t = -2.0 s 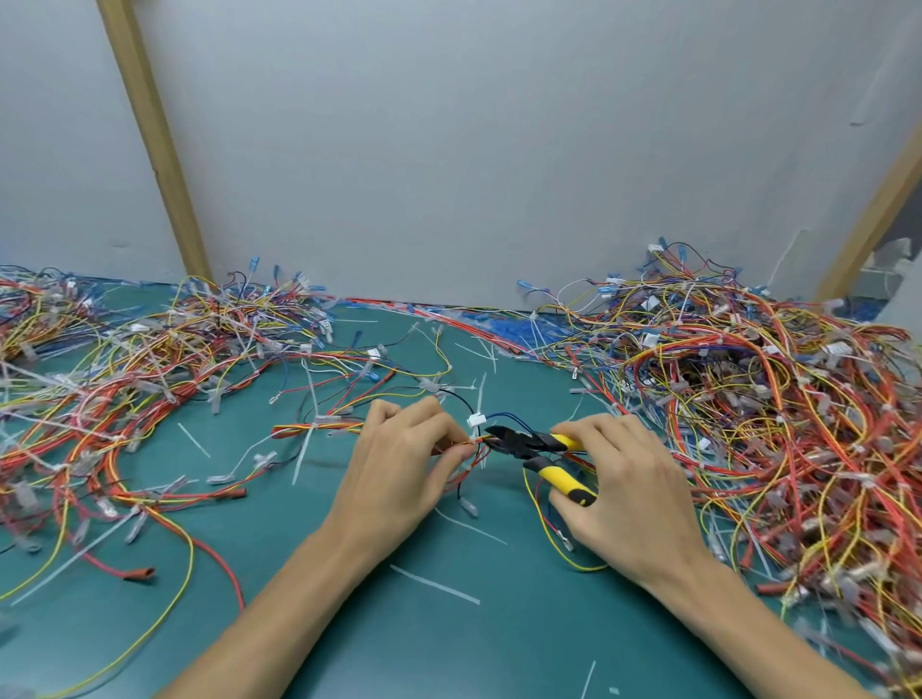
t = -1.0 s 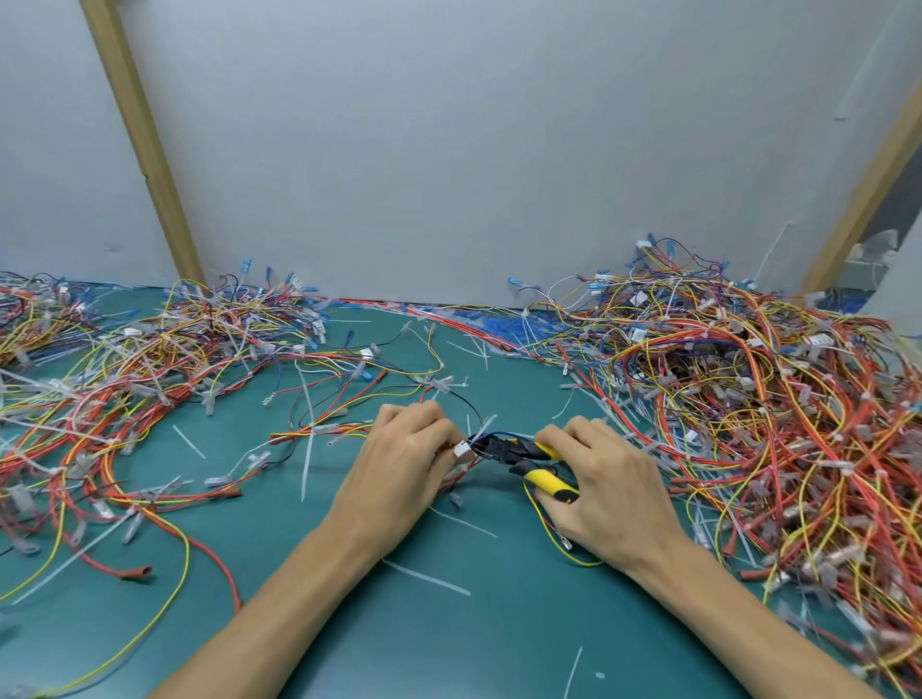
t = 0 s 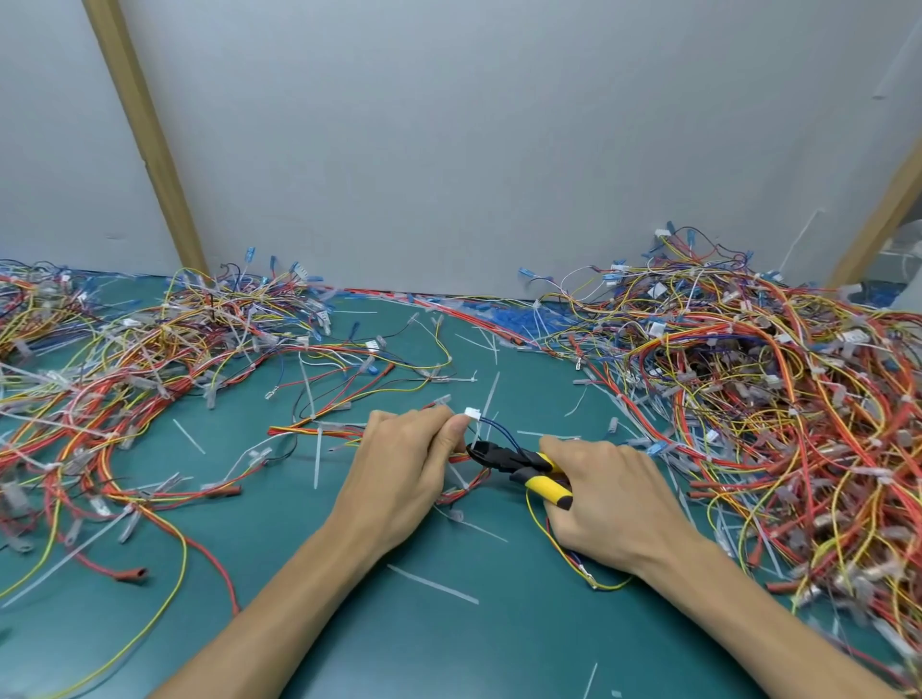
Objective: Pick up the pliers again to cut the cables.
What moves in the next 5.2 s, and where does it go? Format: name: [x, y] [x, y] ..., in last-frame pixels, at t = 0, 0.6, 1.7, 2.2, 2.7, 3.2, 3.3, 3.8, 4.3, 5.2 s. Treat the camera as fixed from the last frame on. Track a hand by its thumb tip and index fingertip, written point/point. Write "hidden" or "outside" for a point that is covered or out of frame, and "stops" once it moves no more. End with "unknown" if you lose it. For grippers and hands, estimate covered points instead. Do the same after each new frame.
yellow and black cutting pliers: [529, 470] [529, 466] [564, 432] [553, 434] [539, 443] [550, 436] [553, 432] [538, 445] [542, 418] [515, 441]
multicolored wire harness: [464, 455] [464, 453] [493, 437] [499, 426] [498, 434] [495, 437] [492, 432] [476, 427] [472, 435] [463, 439]
left hand: [460, 413]/[452, 452] [456, 411]/[452, 450] [492, 456]/[466, 448] [473, 439]/[480, 436] [466, 432]/[473, 440] [474, 441]/[465, 437] [473, 432]/[461, 436] [465, 428]/[456, 427] [456, 438]/[450, 436] [445, 440]/[442, 427]
right hand: [548, 491]/[573, 481] [554, 488]/[574, 478] [564, 463]/[594, 466] [558, 469]/[581, 462] [550, 470]/[565, 455] [552, 468]/[561, 442] [556, 468]/[564, 439] [524, 466]/[550, 440] [536, 451]/[547, 418] [504, 476]/[509, 427]

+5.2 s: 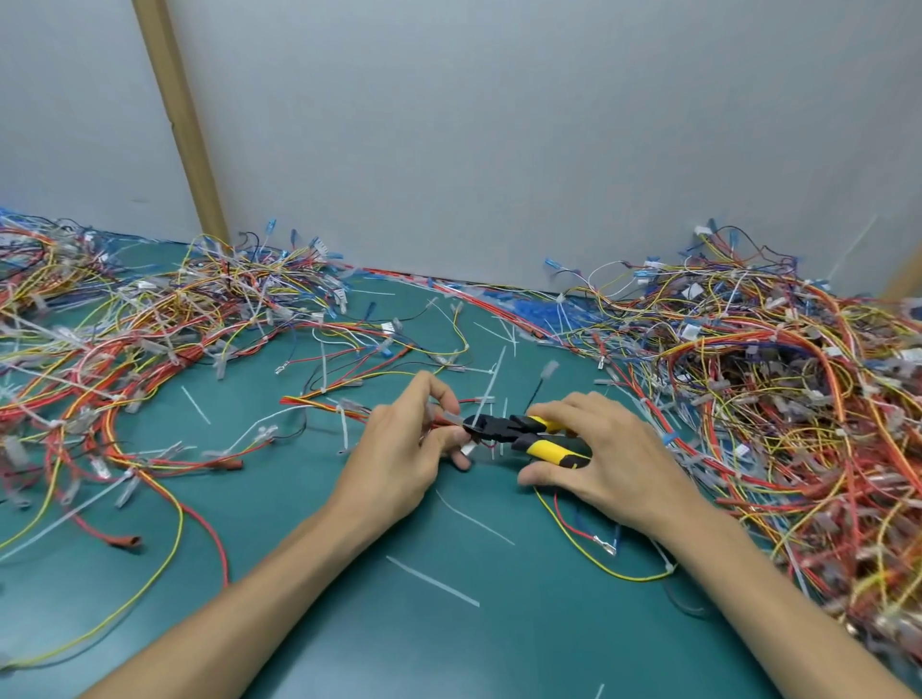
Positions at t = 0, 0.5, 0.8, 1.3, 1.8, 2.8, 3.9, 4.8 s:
yellow and black cutting pliers: [530, 438] [541, 435] [543, 435] [541, 436] [550, 418] [600, 384] [630, 382] [601, 385]
multicolored wire harness: [475, 431] [480, 428] [483, 429] [484, 432] [496, 430] [504, 409] [508, 384] [505, 442]
left hand: [457, 431]/[454, 416] [466, 419]/[456, 407] [469, 418]/[453, 408] [469, 421]/[454, 412] [479, 424]/[474, 402] [455, 417]/[455, 387] [332, 304]/[367, 320] [468, 409]/[445, 394]
right hand: [516, 474]/[524, 423] [524, 444]/[567, 448] [531, 439]/[568, 454] [531, 437]/[563, 457] [523, 433]/[548, 424] [550, 425]/[564, 411] [581, 414]/[587, 393] [564, 429]/[561, 413]

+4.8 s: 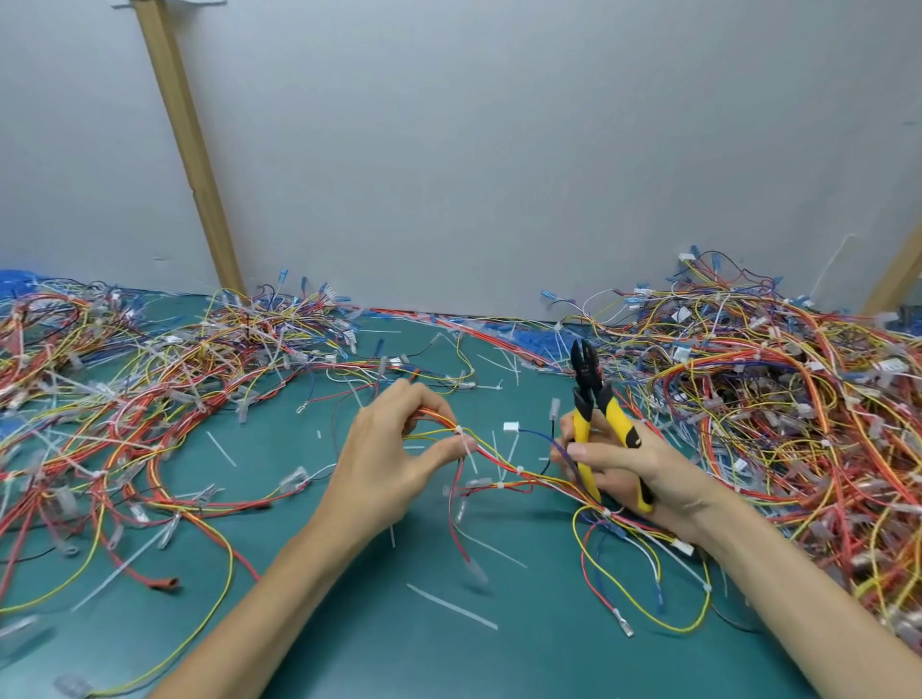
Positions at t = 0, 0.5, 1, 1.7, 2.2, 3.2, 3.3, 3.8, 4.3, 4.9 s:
yellow and black cutting pliers: [598, 411] [561, 371] [552, 391] [553, 414] [537, 435] [542, 460] [540, 462] [537, 475] stops
multicolored wire harness: [511, 468] [535, 470] [522, 456] [521, 461] [506, 457] [515, 491] stops
left hand: [476, 440]/[454, 427] [495, 467]/[490, 429] [484, 457]/[501, 421] [478, 436]/[462, 461] [458, 433]/[468, 456] [485, 474]/[490, 495] stops
right hand: [566, 454]/[563, 438] [520, 428]/[530, 413] [516, 453]/[523, 435] [543, 432]/[567, 414] [540, 464]/[553, 427] [561, 468]/[548, 454] [543, 472]/[549, 461] [545, 493]/[564, 492] [554, 497]/[563, 491] [555, 499]/[557, 487]

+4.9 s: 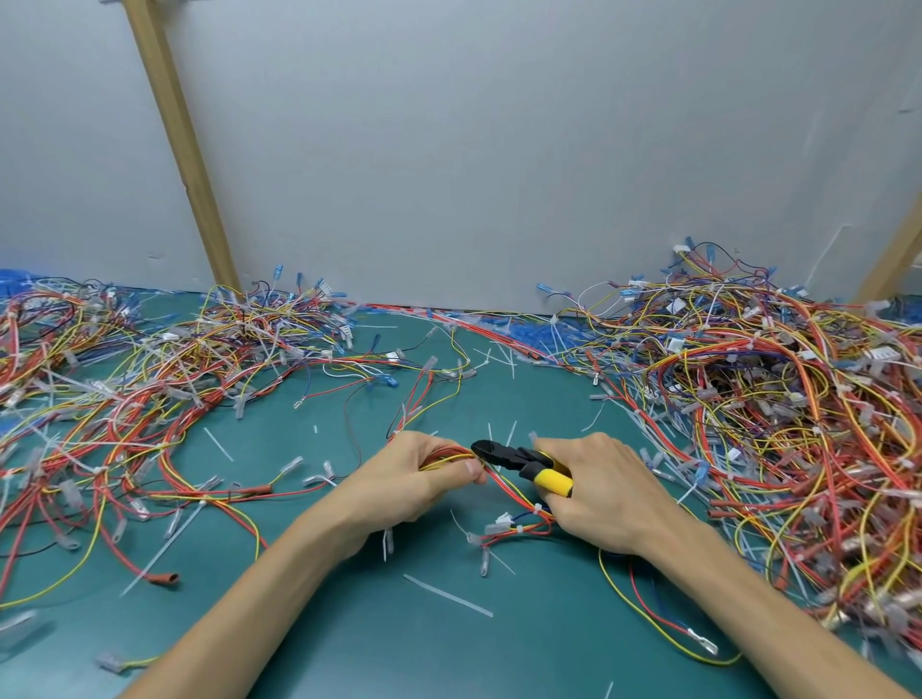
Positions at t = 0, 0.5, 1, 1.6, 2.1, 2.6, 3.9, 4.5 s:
yellow and black cutting pliers: [533, 467] [526, 453] [551, 431] [579, 409] [591, 414] [589, 409] [532, 455] [530, 459]
multicolored wire harness: [509, 487] [496, 461] [505, 423] [520, 412] [524, 400] [525, 393] [504, 419] [503, 428]
left hand: [482, 463]/[486, 481] [474, 452]/[467, 455] [455, 421]/[462, 420] [451, 435]/[449, 436] [435, 397]/[435, 441] [445, 414]/[465, 421] [465, 436]/[460, 450] [467, 445]/[468, 453]
right hand: [550, 489]/[552, 478] [513, 470]/[519, 451] [533, 446]/[556, 445] [555, 423]/[585, 440] [560, 414]/[588, 433] [568, 416]/[590, 420] [545, 480]/[554, 451] [552, 489]/[569, 472]

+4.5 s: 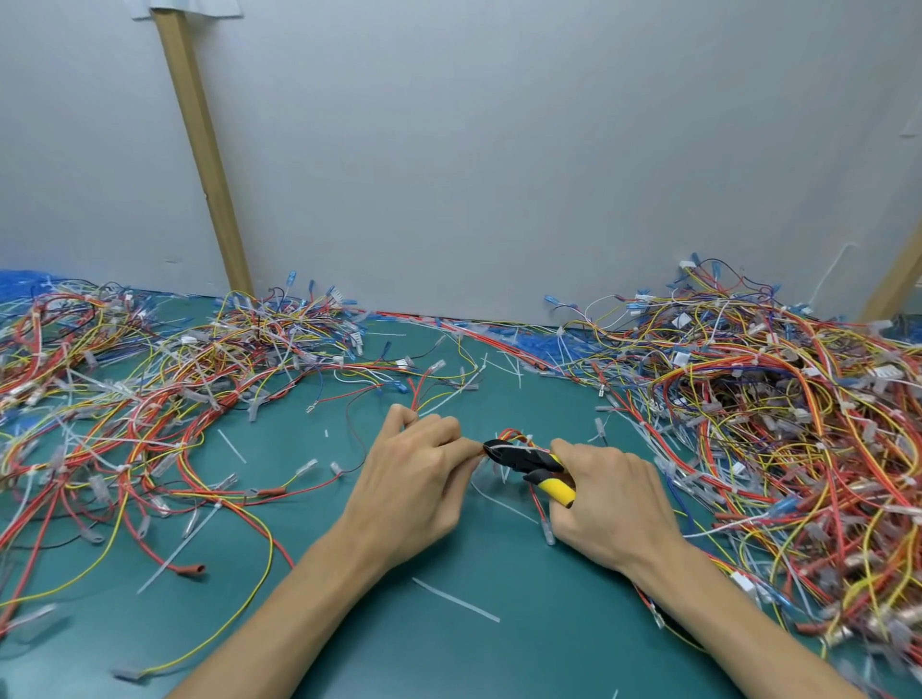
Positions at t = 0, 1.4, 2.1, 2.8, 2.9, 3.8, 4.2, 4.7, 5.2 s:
yellow and black cutting pliers: [537, 468] [542, 478] [541, 479] [519, 500] [529, 489] [523, 500] [527, 487] [526, 482] [528, 477]
multicolored wire harness: [511, 437] [519, 449] [519, 448] [511, 460] [511, 460] [566, 446] [565, 440] [563, 444] [505, 475]
left hand: [476, 453]/[477, 460] [476, 465]/[487, 492] [476, 465]/[484, 491] [454, 475]/[505, 463] [468, 464]/[501, 464] [439, 439]/[468, 414] [454, 431]/[458, 407] [443, 424]/[451, 413] [432, 433]/[432, 422]
right hand: [558, 498]/[575, 482] [567, 504]/[580, 490] [563, 504]/[577, 492] [537, 513]/[505, 446] [532, 496]/[515, 459] [539, 517]/[540, 493] [544, 508]/[540, 478] [541, 499]/[543, 485] [535, 494]/[538, 478]

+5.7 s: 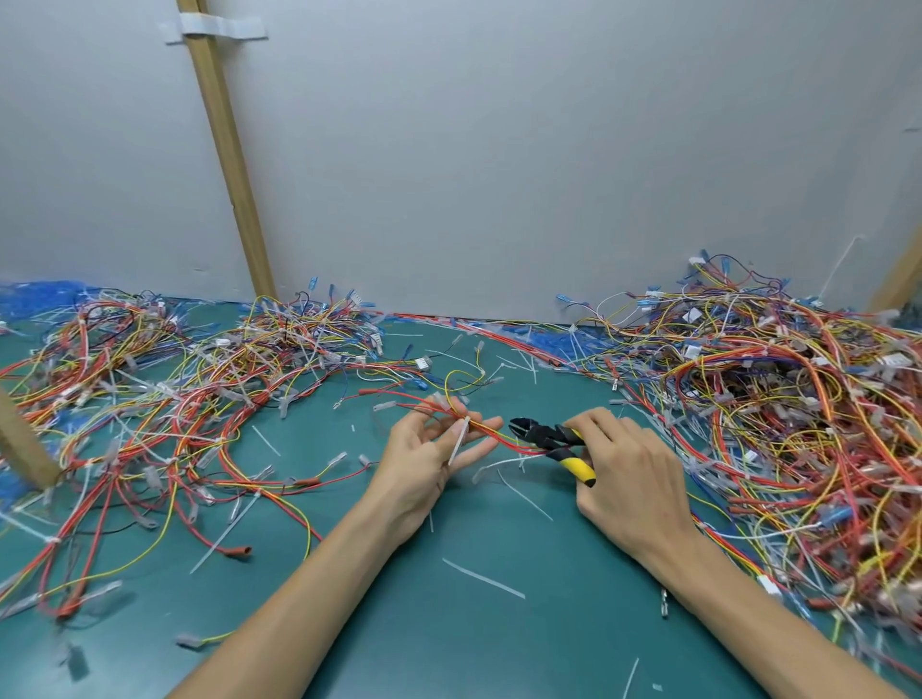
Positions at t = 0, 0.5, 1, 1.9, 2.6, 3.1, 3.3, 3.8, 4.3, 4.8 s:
yellow and black cutting pliers: [562, 447] [609, 416] [617, 413] [606, 417] [571, 445] [564, 453] [565, 458] [552, 457] [561, 462] [560, 464]
multicolored wire harness: [533, 450] [575, 430] [572, 451] [564, 440] [514, 434] [513, 445] [511, 448] [501, 444] [509, 448] [508, 450]
left hand: [468, 423]/[467, 410] [451, 417]/[427, 389] [388, 374]/[381, 345] [514, 442]/[513, 446] [508, 433]/[500, 435] [506, 449]/[500, 448] [506, 449]/[498, 451] [504, 450]/[500, 448] [508, 451]/[500, 453] [513, 456]/[503, 460]
right hand: [589, 477]/[572, 438] [623, 450]/[628, 423] [628, 451]/[631, 428] [610, 445]/[607, 414] [582, 470]/[597, 427] [581, 481]/[586, 442] [581, 487]/[589, 458] [575, 483]/[584, 458] [581, 490]/[597, 471] [581, 491]/[601, 481]

